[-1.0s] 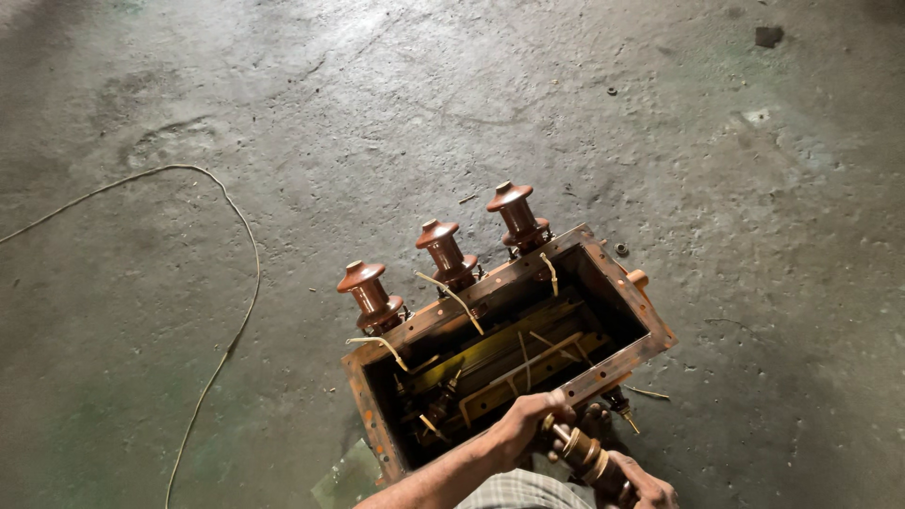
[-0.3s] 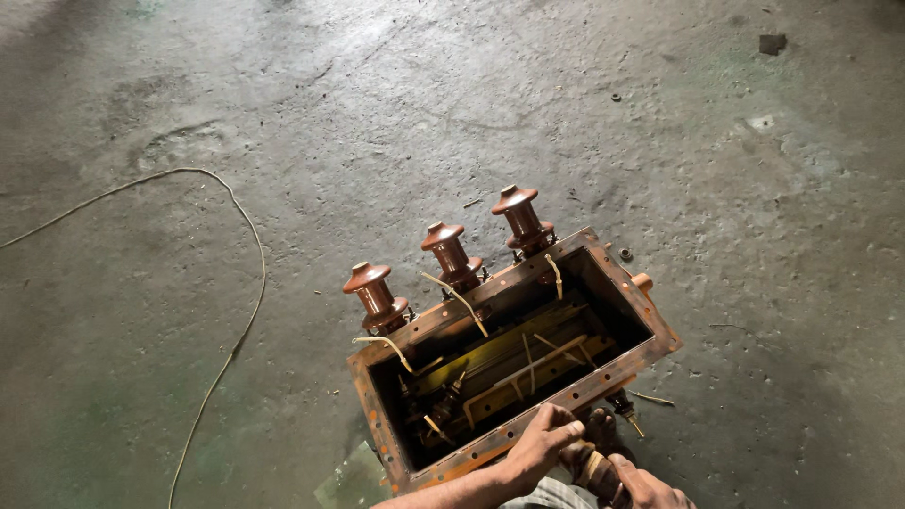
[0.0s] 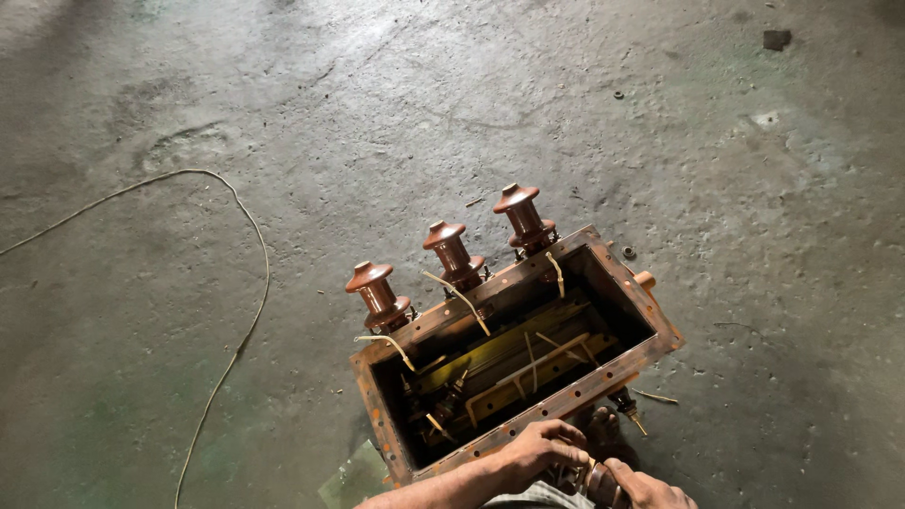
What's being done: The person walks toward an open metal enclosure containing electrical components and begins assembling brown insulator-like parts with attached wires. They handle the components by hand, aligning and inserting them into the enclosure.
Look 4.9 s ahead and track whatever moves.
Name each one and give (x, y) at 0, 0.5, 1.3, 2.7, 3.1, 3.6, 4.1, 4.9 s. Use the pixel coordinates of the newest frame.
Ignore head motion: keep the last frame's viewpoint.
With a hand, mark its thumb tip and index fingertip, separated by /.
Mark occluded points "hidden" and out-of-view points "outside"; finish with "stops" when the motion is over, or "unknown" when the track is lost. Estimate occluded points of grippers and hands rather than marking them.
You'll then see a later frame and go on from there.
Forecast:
brown bushing with brass stud: (602, 484) (606, 484) (614, 459) (607, 475) (616, 483) (604, 473) (576, 443) hidden
small brown insulator collar with washer: (571, 464) (567, 458) (552, 402) (572, 478) (561, 466) (499, 461) (465, 454) (492, 454)
left hand: (582, 453)/(585, 441) (579, 468)/(588, 449) (561, 415)/(576, 388) (581, 479)/(594, 470) (576, 451)/(585, 449) (506, 440)/(515, 440) (468, 441)/(472, 435) (496, 442)/(494, 436)
right hand: (614, 484)/(601, 451) (608, 504)/(608, 456) (601, 479)/(623, 438) (604, 463)/(606, 451) (602, 466)/(605, 462) (589, 459)/(606, 465) (564, 433)/(581, 424) (550, 424)/(559, 415)

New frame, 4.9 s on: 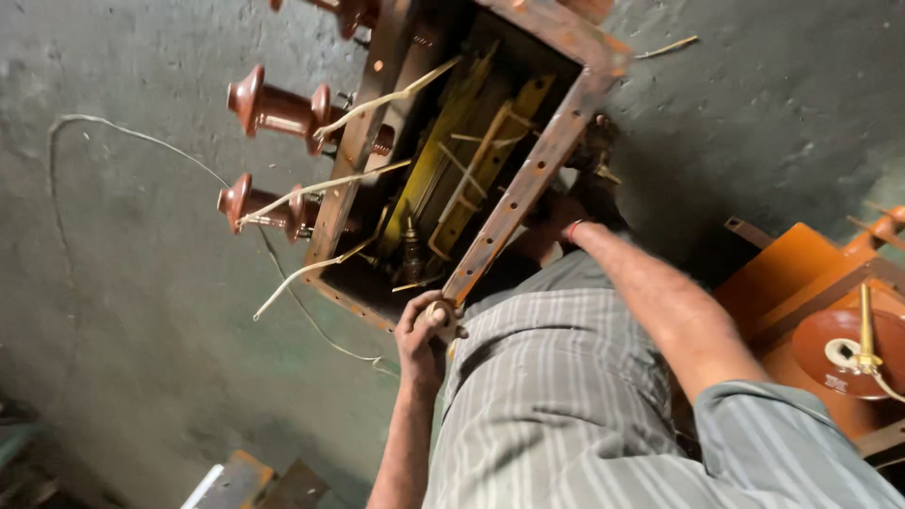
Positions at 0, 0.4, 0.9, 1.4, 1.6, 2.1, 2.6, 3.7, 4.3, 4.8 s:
small brown insulator collar with washer: (441, 317) (476, 292) (466, 285) (454, 307) (453, 302) (450, 305) (456, 301) (462, 228) hidden hidden
left hand: (437, 310)/(441, 290) (469, 276)/(478, 253) (453, 267)/(464, 248) (436, 289)/(446, 274) (438, 287)/(447, 272) (438, 288)/(446, 272) (441, 286)/(451, 272) (445, 207)/(464, 210) (445, 241)/(445, 217) (454, 215)/(461, 209)
right hand: (505, 219)/(517, 194) (519, 255)/(523, 224) (489, 182)/(482, 170) (489, 210)/(516, 195) (477, 218)/(516, 196) (483, 220)/(525, 199) (490, 226)/(531, 202) (475, 238)/(454, 208) (500, 190)/(506, 167) (510, 201)/(535, 196)

